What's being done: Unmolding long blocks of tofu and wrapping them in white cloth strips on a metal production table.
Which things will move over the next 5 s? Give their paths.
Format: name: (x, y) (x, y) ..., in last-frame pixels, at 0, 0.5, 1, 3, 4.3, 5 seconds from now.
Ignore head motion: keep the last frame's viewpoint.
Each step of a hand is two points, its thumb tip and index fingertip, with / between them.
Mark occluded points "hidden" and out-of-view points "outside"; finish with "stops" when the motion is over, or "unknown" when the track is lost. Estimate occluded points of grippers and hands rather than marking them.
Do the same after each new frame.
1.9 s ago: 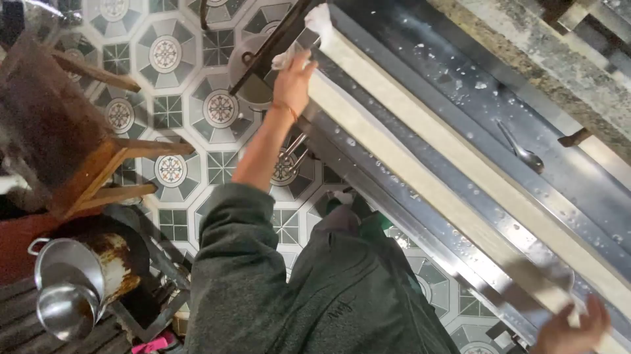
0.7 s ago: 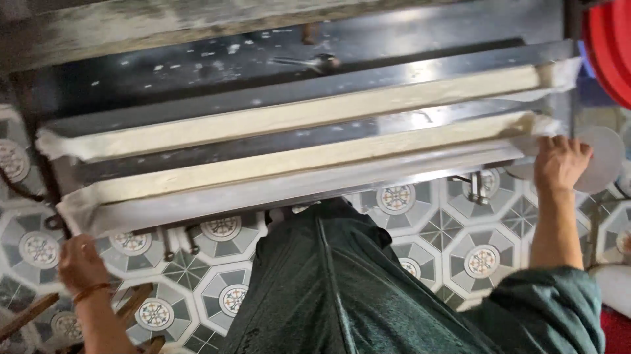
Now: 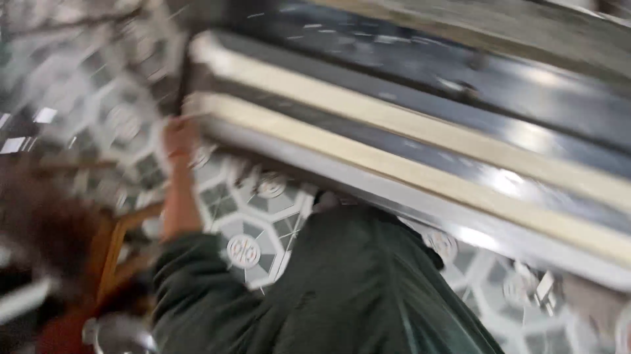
white cloth strip: (404, 192) (358, 170) (362, 174) (364, 153) (410, 194) (387, 191)
long block of tofu curd: (414, 172) (414, 172) (414, 172) (414, 172) (414, 172) (447, 192)
left hand: (191, 119)/(196, 119) (212, 104)/(216, 97) (200, 101)/(201, 95) (199, 94)/(194, 94) (222, 118)/(231, 120) (270, 142)/(272, 126)

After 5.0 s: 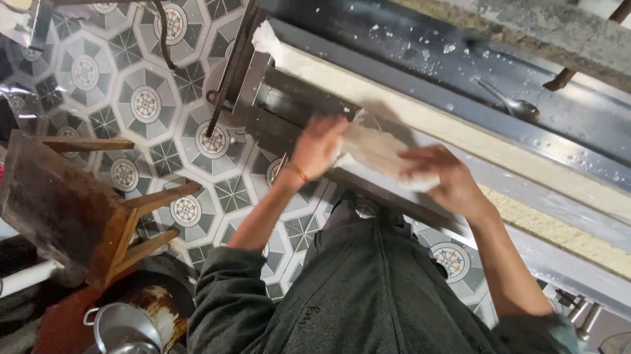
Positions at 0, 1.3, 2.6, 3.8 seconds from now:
white cloth strip: (473, 197) (497, 204) (440, 184) (429, 167)
long block of tofu curd: (503, 205) (506, 215) (479, 204) (468, 195)
left hand: (338, 135)/(344, 118) (416, 204)/(417, 172) (350, 157)/(369, 156) (313, 127)/(315, 127)
right hand: (409, 178)/(402, 171) (428, 199)/(420, 183) (420, 186)/(413, 172) (463, 197)/(469, 195)

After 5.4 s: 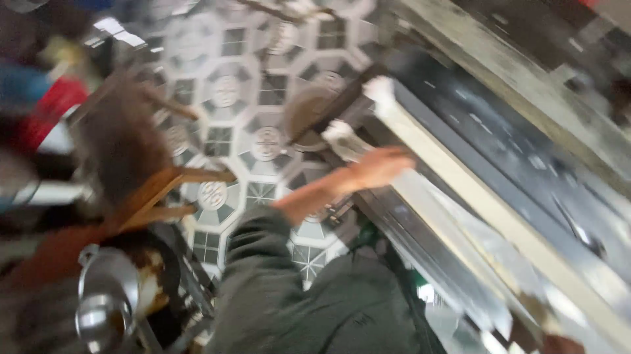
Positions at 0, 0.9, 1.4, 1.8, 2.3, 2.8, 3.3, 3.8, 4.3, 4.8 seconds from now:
white cloth strip: (458, 236) (476, 275) (481, 271) (499, 276) (537, 319) (531, 305) (509, 308) (519, 294) (524, 305) (524, 305)
long block of tofu curd: (473, 261) (473, 261) (543, 310) (579, 350) (579, 350) (579, 350) (571, 341) (491, 274) (493, 281) (508, 290)
left hand: (408, 167)/(411, 164) (429, 174)/(430, 172) (431, 169)/(432, 169) (423, 146)/(425, 148) outside outside outside (528, 325)/(552, 308) (507, 295)/(536, 314) (504, 324)/(529, 312)
right hand: (514, 334)/(518, 314) (512, 262)/(516, 259) (536, 294)/(536, 285) outside outside outside outside outside outside (531, 347)/(547, 322)

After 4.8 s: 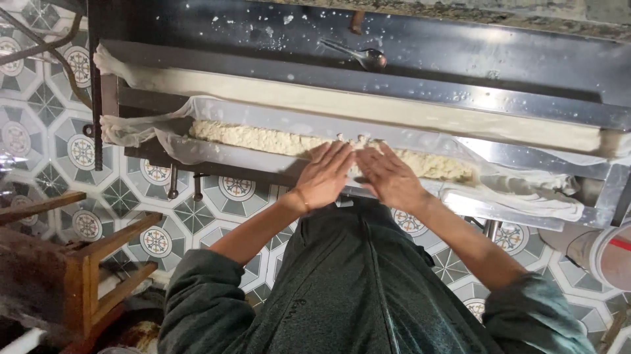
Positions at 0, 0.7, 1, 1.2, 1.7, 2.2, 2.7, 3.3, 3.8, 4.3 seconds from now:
white cloth strip: (340, 152) (339, 149) (335, 150) (333, 164) (335, 159) (335, 152) (325, 158) (332, 159) stops
left hand: (349, 178)/(355, 155) (304, 116)/(303, 113) (302, 119)/(303, 118) (297, 144)/(305, 138) (287, 154)/(309, 149) (232, 111)/(239, 115) (202, 156)/(213, 154) (206, 162)/(213, 160) (204, 158)/(210, 158) (191, 145)/(192, 141)
right hand: (355, 184)/(351, 157) (412, 129)/(419, 128) (424, 134)/(423, 128) (414, 165)/(408, 157) (402, 173)/(393, 164) (476, 142)/(475, 138) (454, 198)/(453, 210) (268, 177)/(274, 144) (423, 191)/(431, 165) (484, 184)/(484, 185)

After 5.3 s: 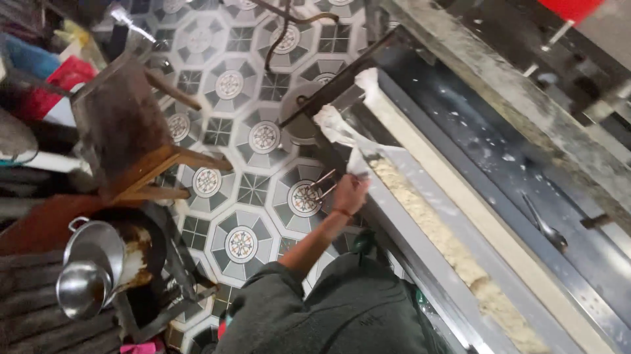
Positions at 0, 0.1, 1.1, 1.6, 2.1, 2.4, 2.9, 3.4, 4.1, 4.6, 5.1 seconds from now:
white cloth strip: (454, 256) (445, 239) (476, 272) (481, 273) (474, 265) (487, 269) (491, 272) (492, 275) (514, 288) (471, 246) (450, 225)
left hand: (371, 182)/(368, 186) (367, 177)/(359, 178) (377, 161)/(375, 160) (377, 147)/(376, 147) (401, 144)/(402, 145) (404, 142)/(406, 142) (403, 143)/(405, 142) (400, 144)/(403, 142) (399, 143)/(410, 135) (424, 270)/(447, 254) (358, 148)/(371, 138)

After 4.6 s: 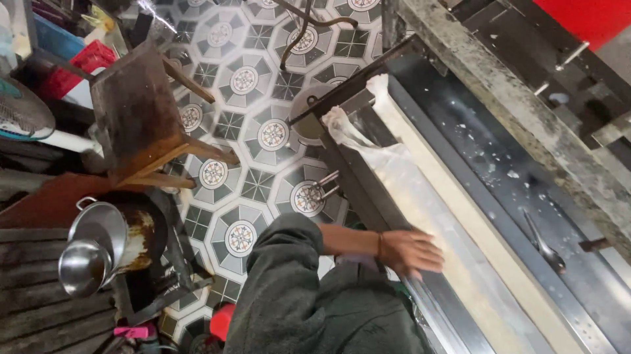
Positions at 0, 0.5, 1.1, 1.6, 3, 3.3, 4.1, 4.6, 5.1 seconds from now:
white cloth strip: (468, 265) (450, 242) (452, 250) (466, 273) (464, 288) (449, 285) (460, 294) (465, 293) (461, 299)
left hand: (420, 285)/(444, 271) (365, 158)/(379, 149) (412, 151)/(409, 152) (353, 156)/(353, 159) (394, 167)/(398, 171) (381, 164)/(384, 169) (373, 189)/(372, 191) (374, 184)/(374, 187) (361, 173)/(368, 178)

